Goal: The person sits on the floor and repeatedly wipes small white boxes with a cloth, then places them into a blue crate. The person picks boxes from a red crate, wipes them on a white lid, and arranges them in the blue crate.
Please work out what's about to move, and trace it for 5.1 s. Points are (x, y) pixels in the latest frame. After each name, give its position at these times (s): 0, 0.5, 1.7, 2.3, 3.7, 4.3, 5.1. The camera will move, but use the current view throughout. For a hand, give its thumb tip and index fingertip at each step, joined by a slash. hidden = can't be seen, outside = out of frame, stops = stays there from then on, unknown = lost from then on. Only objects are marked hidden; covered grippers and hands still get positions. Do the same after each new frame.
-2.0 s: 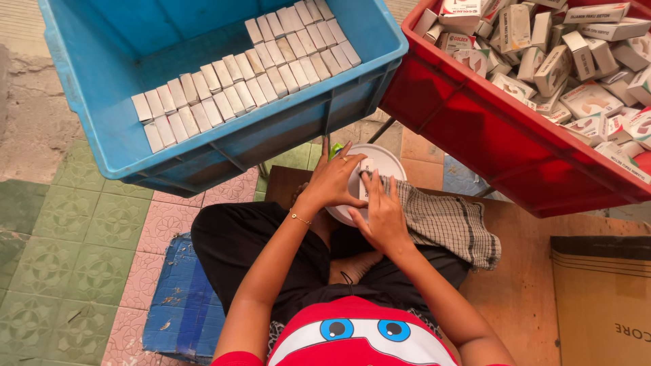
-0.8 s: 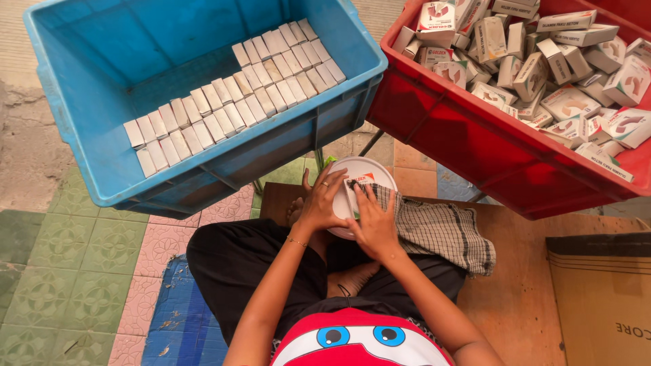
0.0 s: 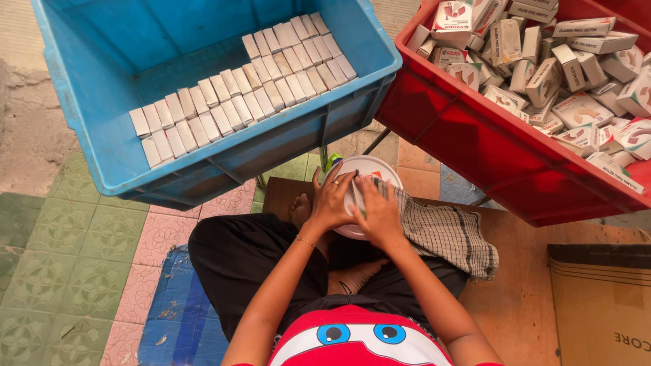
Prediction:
right hand: (347, 207)/(358, 178) (347, 215)/(362, 181) (362, 227)/(377, 193) (360, 196)/(375, 168) (359, 210)/(384, 179) (358, 218)/(378, 186) (350, 216)/(361, 184)

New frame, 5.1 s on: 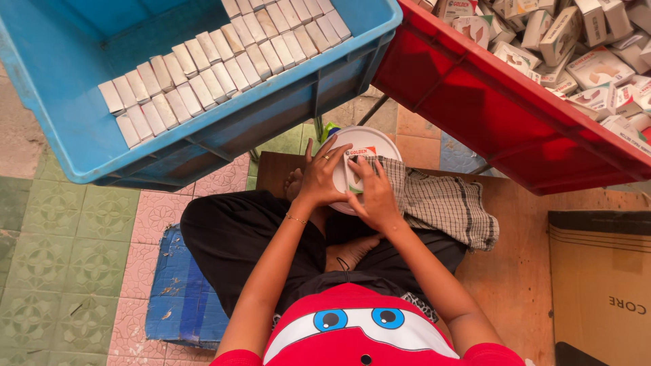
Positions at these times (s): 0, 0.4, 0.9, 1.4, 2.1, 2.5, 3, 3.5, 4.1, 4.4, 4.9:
small white printed box: (360, 169) (359, 162) (358, 169) (357, 169) (362, 166) (360, 167) (363, 170) (362, 168) (375, 167) (365, 177) (365, 176)
checkered cloth: (441, 205) (437, 203) (441, 205) (444, 207) (445, 208) (446, 207) (450, 209) (455, 210) (460, 212) (460, 211) (455, 213)
left hand: (356, 196)/(351, 146) (360, 197)/(350, 146) (357, 193)/(350, 145) (355, 194)/(351, 145) (356, 195)/(352, 145) (359, 197)/(352, 145) (358, 200)/(352, 146) (360, 202)/(351, 147) (367, 197)/(381, 149) (368, 209)/(374, 153) (365, 207)/(369, 153)
right hand: (346, 192)/(357, 158) (331, 205)/(343, 165) (350, 187)/(369, 144) (352, 181)/(362, 148) (347, 200)/(354, 173) (343, 199)/(357, 159) (355, 197)/(367, 163) (344, 202)/(354, 162) (375, 205)/(378, 191) (375, 210)/(368, 186) (363, 204)/(359, 178)

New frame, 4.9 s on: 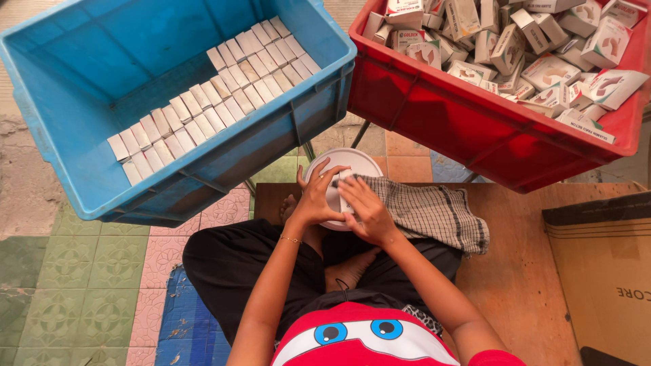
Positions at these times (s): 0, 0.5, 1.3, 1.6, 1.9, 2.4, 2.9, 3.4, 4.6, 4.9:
small white printed box: (345, 190) (341, 187) (336, 193) (331, 186) (332, 184) (330, 191) (328, 189) (240, 115) (200, 60) (202, 65)
checkered cloth: (427, 211) (430, 208) (432, 214) (430, 213) (423, 213) (431, 207) (402, 200) stops
left hand: (349, 219)/(346, 168) (343, 221)/(339, 169) (338, 223)/(328, 170) (329, 215)/(317, 165) (333, 212)/(320, 169) (328, 218)/(310, 172) (323, 196)/(307, 181) (255, 160)/(203, 121) (197, 36)/(208, 55) (181, 27)/(200, 56)
right hand: (342, 213)/(337, 191) (337, 234)/(329, 213) (357, 181)/(340, 168) (330, 231)/(331, 193) (315, 223)/(320, 185) (338, 169)/(330, 148) (336, 192)/(342, 175) (275, 159)/(273, 96) (166, 22)/(197, 59) (184, 47)/(208, 57)

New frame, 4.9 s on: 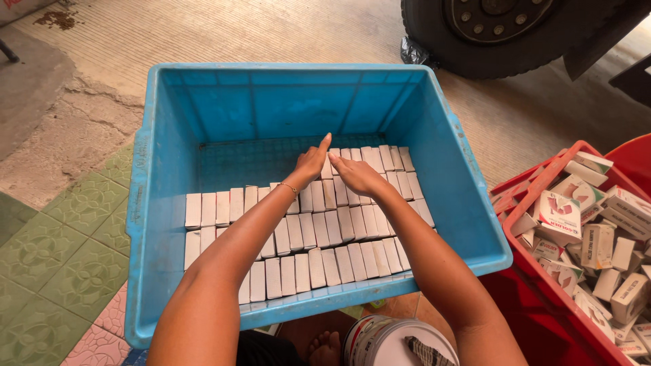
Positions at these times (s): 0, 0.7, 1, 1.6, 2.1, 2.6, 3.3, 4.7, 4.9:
left hand: (332, 131)/(322, 151) (339, 127)/(339, 146) (371, 140)/(351, 133) (544, 228)/(534, 197) outside outside outside outside outside
right hand: (326, 152)/(332, 159) (330, 192)/(336, 177) (335, 166)/(346, 160) (552, 250)/(537, 251) outside outside outside outside outside

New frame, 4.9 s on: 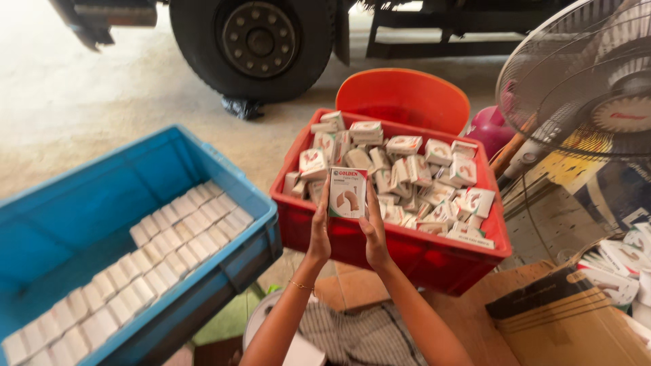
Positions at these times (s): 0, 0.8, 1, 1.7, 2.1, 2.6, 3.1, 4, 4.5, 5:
checkered cloth: (351, 331) (351, 331) (351, 331) (395, 331) (390, 331) (394, 331) (390, 328) (395, 331) (407, 334) (390, 329)
small white printed box: (347, 193) (272, 335) (268, 337) (278, 335) stops
left hand: (320, 205)/(327, 178) (267, 349)/(256, 328) (274, 348)/(250, 328) outside/(261, 313) outside/(265, 313) outside/(268, 314) stops
right hand: (362, 218)/(368, 182) (278, 364)/(284, 318) (285, 357)/(281, 322) (286, 334)/(286, 332) outside/(259, 340) (284, 358)/(273, 337) outside/(266, 339) outside/(280, 348) (281, 352)/(287, 323) outside/(260, 350)

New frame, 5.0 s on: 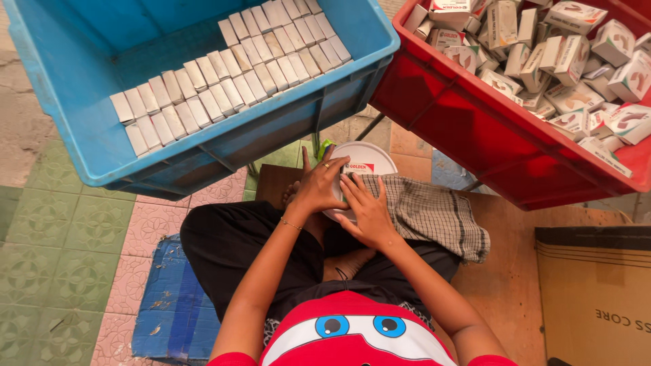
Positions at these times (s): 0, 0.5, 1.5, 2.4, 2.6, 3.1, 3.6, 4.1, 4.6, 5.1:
checkered cloth: (429, 213) (441, 220) (438, 219) (444, 218) (440, 218) (443, 220) (439, 216) (447, 223) (438, 216) (443, 222)
right hand: (334, 216)/(339, 184) (355, 210)/(359, 181) (351, 188)/(356, 166) (356, 213)/(355, 191) (348, 225)/(349, 200) (361, 186)/(358, 172) (342, 208)/(342, 188) (365, 207)/(366, 186) (341, 213)/(344, 186) (349, 201)/(356, 174)

